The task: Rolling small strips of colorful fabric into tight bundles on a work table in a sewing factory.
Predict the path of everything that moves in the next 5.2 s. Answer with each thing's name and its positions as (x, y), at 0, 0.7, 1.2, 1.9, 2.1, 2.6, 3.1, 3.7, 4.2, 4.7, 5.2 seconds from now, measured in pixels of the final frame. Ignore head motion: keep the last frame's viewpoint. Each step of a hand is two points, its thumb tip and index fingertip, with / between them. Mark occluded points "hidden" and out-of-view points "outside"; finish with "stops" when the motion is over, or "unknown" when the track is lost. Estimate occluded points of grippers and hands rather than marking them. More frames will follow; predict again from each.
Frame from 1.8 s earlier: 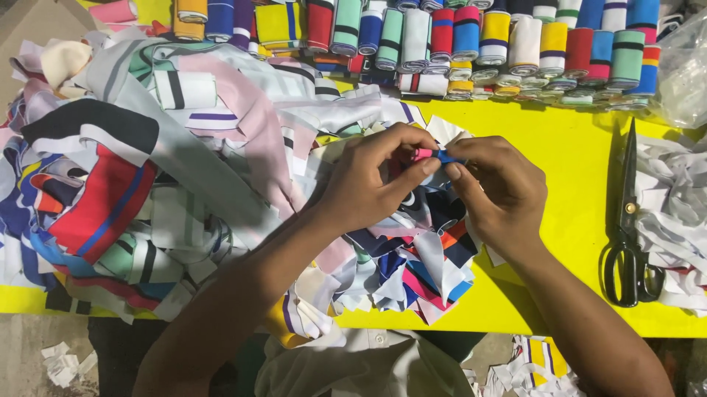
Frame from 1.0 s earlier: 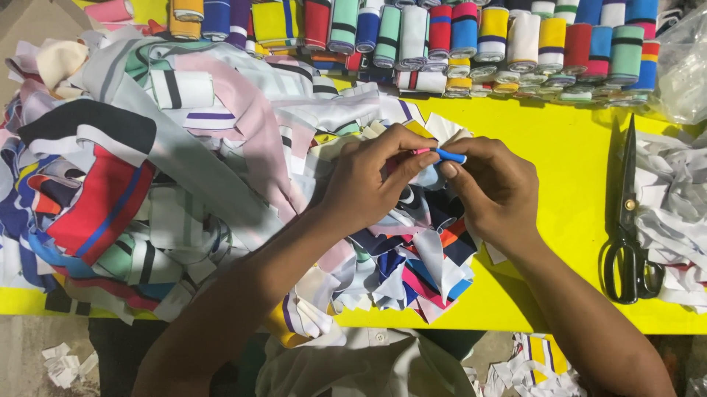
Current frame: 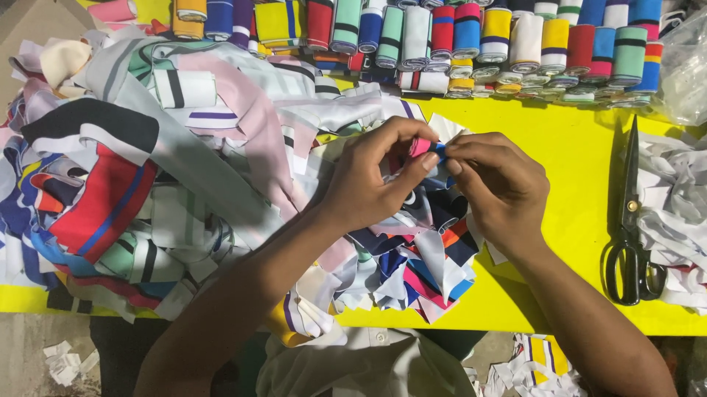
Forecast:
pink, black and blue striped fabric strip: (431, 150) (442, 154) (441, 159) (438, 151) (433, 151) (440, 153) (446, 153) (447, 158) (443, 164) (440, 158) (441, 158)
left hand: (434, 161)/(436, 137) (430, 159)/(437, 145) (425, 160)/(441, 148) (429, 159)/(436, 132) (439, 171)/(439, 117) (429, 162)/(438, 138) (432, 164)/(438, 148) (430, 166)/(440, 146) (412, 160)/(439, 148) (437, 174)/(437, 148) (430, 172)/(432, 152)
right hand: (456, 167)/(452, 146) (449, 169)/(445, 145) (460, 167)/(452, 150) (452, 165)/(454, 132) (447, 165)/(443, 141) (449, 165)/(443, 144) (462, 165)/(459, 144) (459, 171)/(460, 148) (476, 175)/(461, 153) (455, 169)/(448, 146) (456, 167)/(450, 144)

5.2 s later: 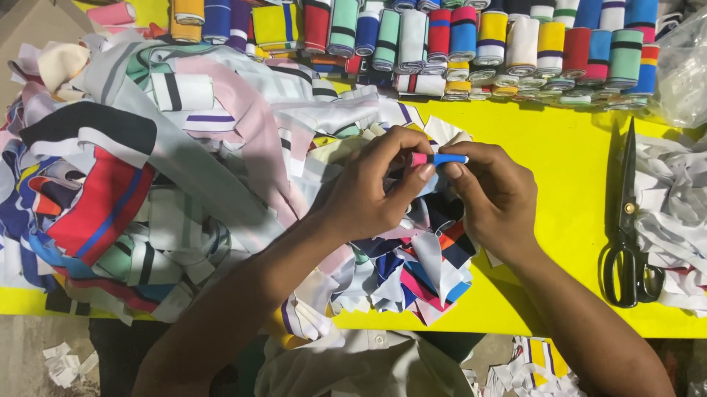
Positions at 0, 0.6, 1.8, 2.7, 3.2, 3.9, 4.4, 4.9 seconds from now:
pink, black and blue striped fabric strip: (439, 160) (433, 164) (430, 154) (434, 136) (431, 154) (428, 150) (434, 153) (434, 150)
left hand: (428, 173)/(430, 154) (402, 156)/(429, 142) (420, 161)/(431, 144) (416, 144)/(421, 131) (419, 163)/(424, 129) (425, 157)/(425, 142) (421, 153)/(431, 144) (416, 150)/(433, 137)
right hand: (454, 169)/(448, 146) (462, 176)/(451, 156) (446, 166)/(444, 143) (452, 145)/(457, 135) (454, 164)/(447, 147) (442, 159)/(438, 138) (448, 159)/(444, 142) (448, 165)/(446, 144)

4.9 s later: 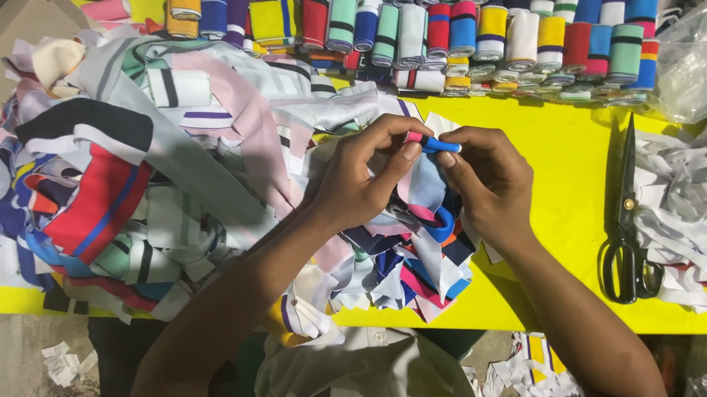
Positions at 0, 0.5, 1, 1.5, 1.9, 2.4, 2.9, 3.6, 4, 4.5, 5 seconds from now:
pink, black and blue striped fabric strip: (433, 143) (429, 147) (432, 143) (433, 144) (436, 148) (446, 156) (449, 137) (487, 120) (469, 139) (437, 155) (437, 157)
left hand: (414, 143)/(431, 130) (419, 152)/(431, 125) (423, 152)/(431, 130) (421, 154)/(429, 132) (433, 173)/(429, 132) (419, 175)/(432, 168) (415, 170)/(422, 194) (402, 201)/(441, 156) (427, 190)/(439, 154) (423, 163)/(428, 142) (423, 164)/(428, 144)
right hand: (446, 158)/(445, 137) (451, 161)/(443, 140) (446, 153)/(438, 127) (452, 155)/(442, 127) (455, 156)/(448, 131) (469, 162)/(465, 142) (481, 159)/(479, 134) (503, 138)/(520, 112) (496, 150)/(499, 127) (451, 168)/(444, 139) (446, 169)/(443, 144)

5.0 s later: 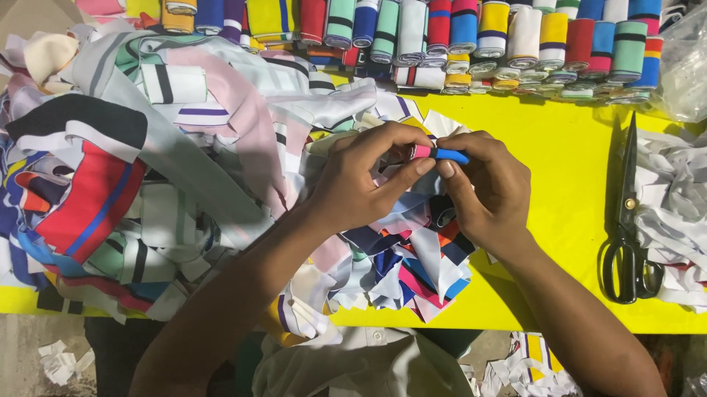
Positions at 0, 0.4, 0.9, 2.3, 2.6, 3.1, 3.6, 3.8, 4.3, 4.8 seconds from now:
pink, black and blue striped fabric strip: (440, 154) (442, 152) (436, 148) (433, 148) (425, 143) (434, 145) stops
left hand: (426, 162)/(431, 141) (418, 154)/(431, 137) (424, 154)/(429, 137) (413, 152)/(431, 132) (426, 154)/(428, 123) (426, 149)/(431, 138) (423, 150)/(427, 139) (425, 153)/(430, 141) (424, 151)/(429, 134) (401, 139)/(428, 125)
right hand: (448, 167)/(445, 142) (453, 162)/(448, 141) (449, 157)/(447, 127) (449, 164)/(446, 142) (452, 164)/(443, 142) (449, 158)/(445, 134) (447, 159)/(444, 135) (447, 160)/(442, 140) (447, 154)/(445, 128) (458, 163)/(448, 136)

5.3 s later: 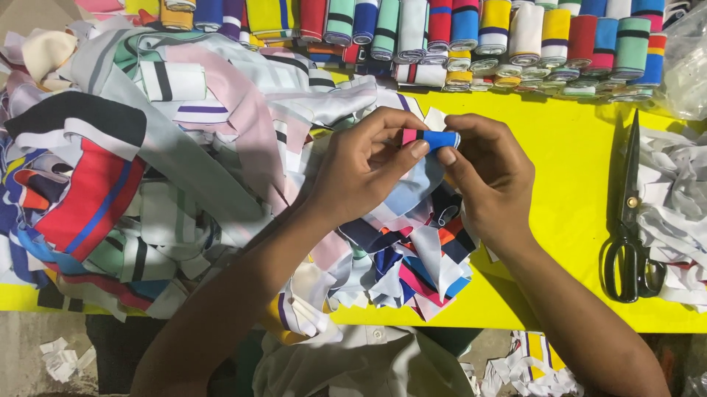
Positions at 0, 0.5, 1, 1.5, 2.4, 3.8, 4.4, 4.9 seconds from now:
left hand: (424, 145)/(425, 122) (428, 153)/(432, 129) (426, 154)/(431, 132) (420, 147)/(428, 127) (425, 146)/(425, 131) (422, 158)/(428, 123) (427, 150)/(431, 133) (427, 154)/(432, 138)

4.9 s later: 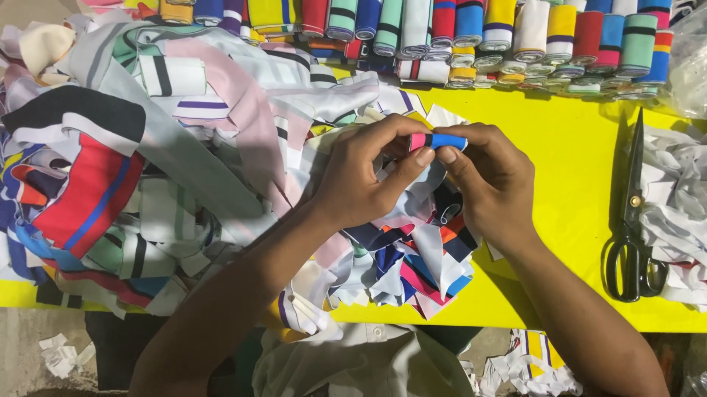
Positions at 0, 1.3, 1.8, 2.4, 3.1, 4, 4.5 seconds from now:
left hand: (428, 151)/(434, 135) (424, 141)/(429, 128) (424, 141)/(428, 129) (419, 151)/(437, 133) (424, 146)/(425, 129) (423, 144)/(427, 129) (423, 147)/(427, 117)

